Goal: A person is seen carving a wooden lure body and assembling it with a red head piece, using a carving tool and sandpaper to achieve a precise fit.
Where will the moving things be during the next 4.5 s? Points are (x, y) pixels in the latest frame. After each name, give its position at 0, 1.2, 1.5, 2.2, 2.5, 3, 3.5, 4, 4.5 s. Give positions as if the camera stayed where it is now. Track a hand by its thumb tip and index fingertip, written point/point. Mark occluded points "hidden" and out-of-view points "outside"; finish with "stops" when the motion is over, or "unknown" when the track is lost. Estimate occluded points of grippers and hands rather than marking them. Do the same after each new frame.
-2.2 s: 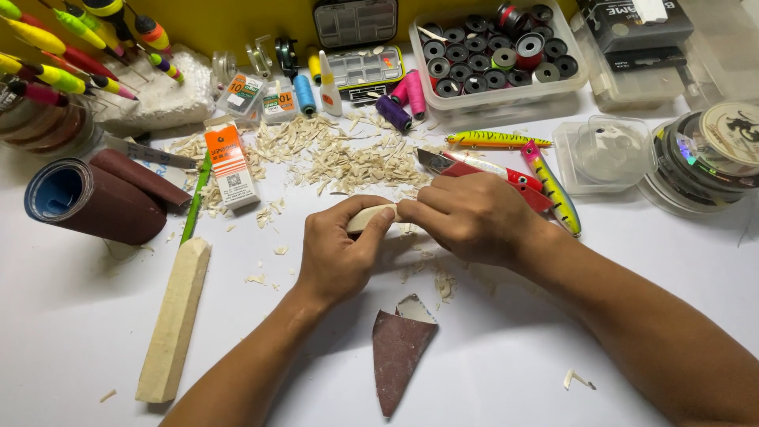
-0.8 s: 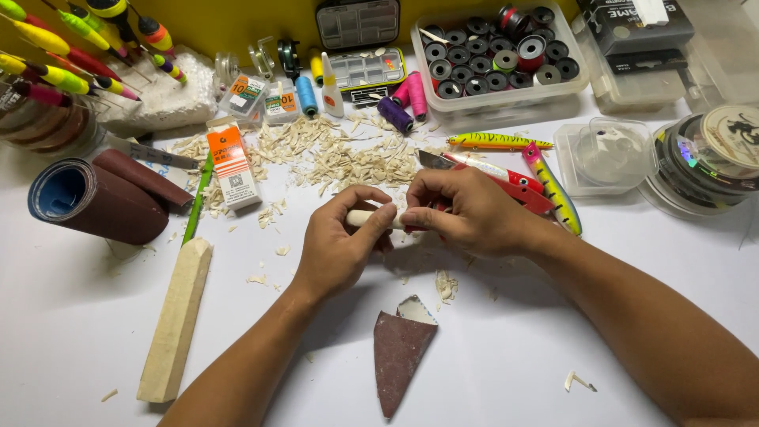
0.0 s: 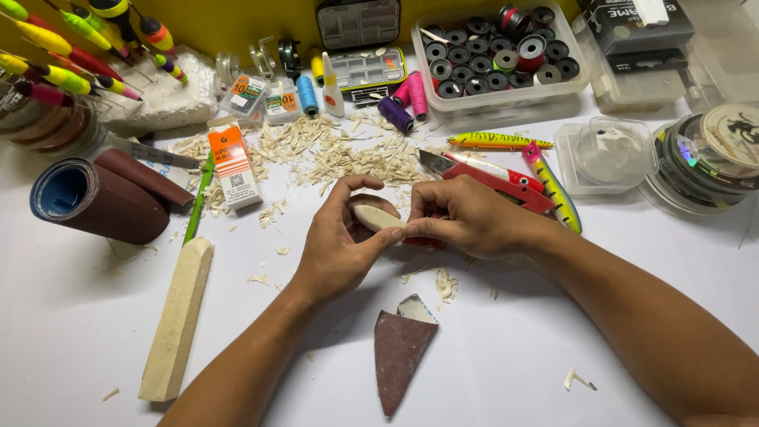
wooden lure body with red thread-wrapped end: (389, 224) (392, 239) (393, 236) (391, 242) (392, 235) (403, 217) (404, 219) (404, 221) (413, 237)
left hand: (401, 232)/(381, 187) (377, 202)/(382, 190) (381, 199)/(381, 186) (384, 204)/(378, 218) (375, 197)/(370, 216) (381, 196)/(374, 196) (383, 203)/(373, 197) (400, 224)/(376, 203) (406, 246)/(396, 221)
right hand: (406, 229)/(418, 232) (392, 245)/(404, 245) (390, 236)/(400, 239) (395, 223)/(402, 230) (395, 216)/(403, 225) (401, 194)/(408, 210) (402, 200)/(406, 216) (403, 211)/(410, 228) (411, 215)/(424, 226)

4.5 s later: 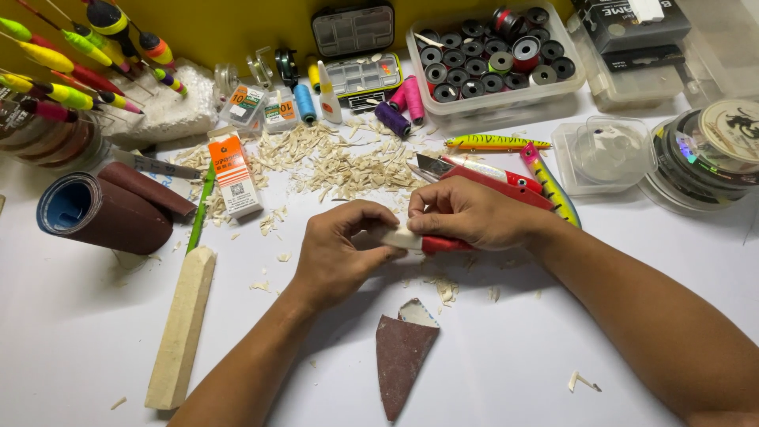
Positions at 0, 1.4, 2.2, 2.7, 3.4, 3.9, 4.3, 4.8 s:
wooden lure body with red thread-wrapped end: (409, 241) (400, 235) (374, 200) (358, 190) (366, 193) (380, 210) (393, 226) (378, 203)
left hand: (403, 249)/(392, 225) (391, 219)/(394, 221) (370, 200)/(395, 186) (362, 193)/(350, 174) (367, 197)/(369, 170) (385, 212)/(388, 193) (396, 229)/(401, 215) (373, 208)/(385, 189)
right hand: (407, 219)/(420, 229) (394, 209)/(404, 236) (385, 210)/(376, 215) (389, 205)/(376, 208) (392, 214)/(379, 214) (406, 206)/(396, 205) (404, 204)/(401, 207) (385, 217)/(398, 230)

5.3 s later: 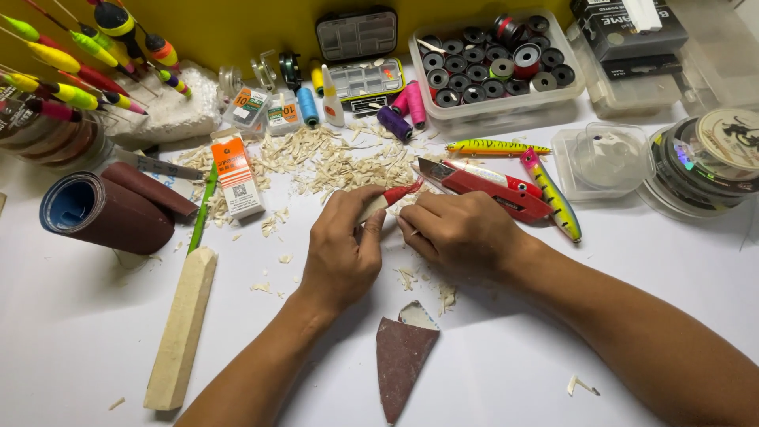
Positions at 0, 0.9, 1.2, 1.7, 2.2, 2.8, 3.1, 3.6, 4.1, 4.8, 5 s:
wooden lure body with red thread-wrapped end: (378, 204) (354, 185) (349, 182) (372, 196) (384, 198) (393, 200) (380, 218) (390, 223) (396, 198) (392, 192) (397, 197)
red thread spool: hidden hidden hidden hidden hidden hidden (424, 227) (431, 220) (434, 209) (429, 213) (434, 208)
left hand: (381, 206)/(385, 186) (354, 192)/(351, 169) (336, 192)/(344, 162) (367, 203)/(366, 187) (381, 206)/(380, 203) (385, 218)/(376, 251) (371, 210)/(368, 230) (384, 227)/(380, 238) (392, 214)/(391, 185) (381, 203)/(378, 185) (392, 214)/(398, 204)
right hand: (402, 224)/(409, 219) (410, 201)/(407, 195) (391, 226)/(383, 225) (391, 215)/(382, 217) (394, 209)/(385, 212) (390, 212)/(386, 226) (383, 226)/(393, 244) (383, 225)/(398, 239) (393, 203)/(398, 214) (394, 199)/(397, 220) (398, 190)/(409, 220)

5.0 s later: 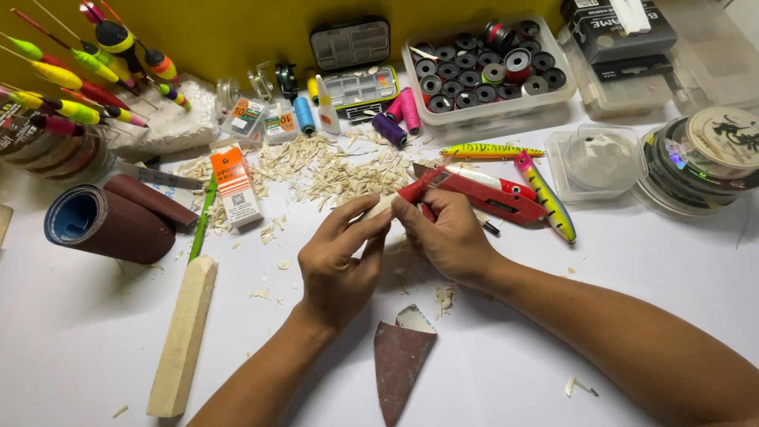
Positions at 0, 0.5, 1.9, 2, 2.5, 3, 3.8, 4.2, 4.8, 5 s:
wooden lure body with red thread-wrapped end: (389, 203) (386, 202) (372, 205) (372, 206) (358, 204) (372, 208) (398, 231) (368, 207) (384, 216) (396, 230)
red thread spool: (427, 213) (419, 214) (409, 215) (406, 216) (411, 225) hidden hidden hidden (416, 213) (427, 189)
left hand: (385, 220)/(390, 211) (378, 213)/(373, 193) (361, 208)/(356, 196) (360, 209)/(355, 197) (346, 205)/(342, 198) (368, 218)/(359, 187) (393, 238)/(398, 197) (366, 214)/(370, 190) (380, 222)/(388, 203) (398, 232)/(411, 214)
right hand: (391, 197)/(403, 225) (384, 205)/(397, 227) (381, 217)/(378, 213) (380, 205)/(385, 224) (387, 218)/(381, 219) (396, 212)/(395, 231) (403, 202)/(389, 211) (413, 181)/(404, 191) (402, 224)/(385, 226) (410, 203)/(395, 204)

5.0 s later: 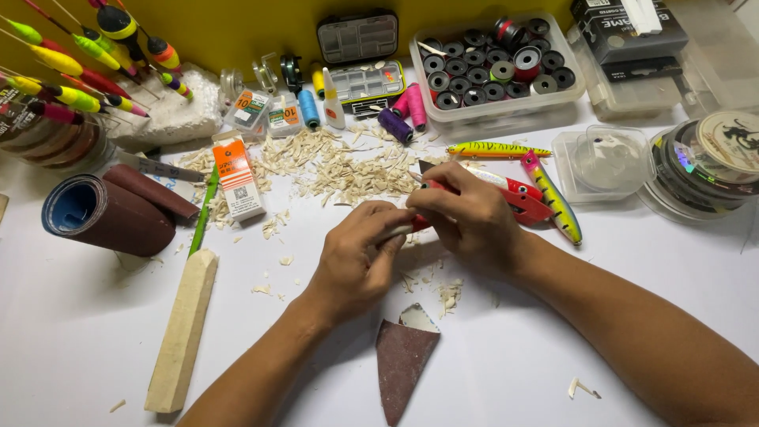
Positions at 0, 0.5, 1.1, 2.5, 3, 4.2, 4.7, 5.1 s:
wooden lure body with red thread-wrapped end: (402, 228) (399, 234) (401, 236) (372, 206) (386, 204) (397, 207) (394, 217) (392, 216)
red thread spool: (435, 186) hidden hidden hidden (416, 230) (426, 223) (418, 236) (419, 232)
left hand: (404, 230)/(418, 211) (405, 239)/(408, 221) (401, 247)/(401, 234) (371, 207)/(359, 206) (383, 213)/(379, 199) (397, 217)/(387, 212) (386, 216)/(387, 217) (373, 211)/(365, 202)
right hand: (418, 201)/(402, 201) (411, 194)/(403, 202) (410, 203)/(403, 210) (385, 237)/(385, 226) (394, 220)/(387, 220) (394, 218)/(407, 225) (390, 232)/(400, 229) (389, 230)/(403, 227)

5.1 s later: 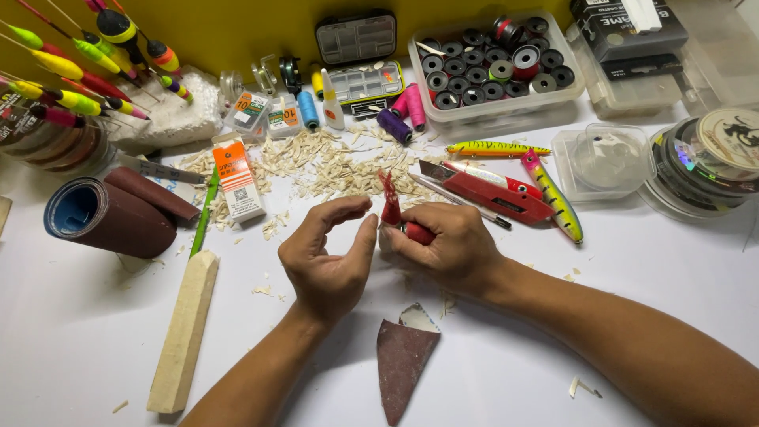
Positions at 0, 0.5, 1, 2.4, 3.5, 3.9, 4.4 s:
wooden lure body with red thread-wrapped end: (390, 217) (393, 213) (394, 212) (372, 199) (390, 205) stops
red thread spool: (417, 232) (420, 229) (423, 226) (431, 216) (425, 215) (422, 214) (418, 215)
left hand: (370, 212)/(362, 203) (377, 218)/(371, 202) (342, 208)/(335, 195) (379, 212)/(360, 195) (397, 223)/(385, 185) (399, 227)/(379, 199) (396, 227)/(380, 193)
right hand: (388, 230)/(401, 228) (388, 226)/(401, 227) (391, 221)/(400, 221) (400, 202)/(392, 203) (391, 205)/(398, 230) (399, 208)/(397, 226) (391, 207)/(386, 222)

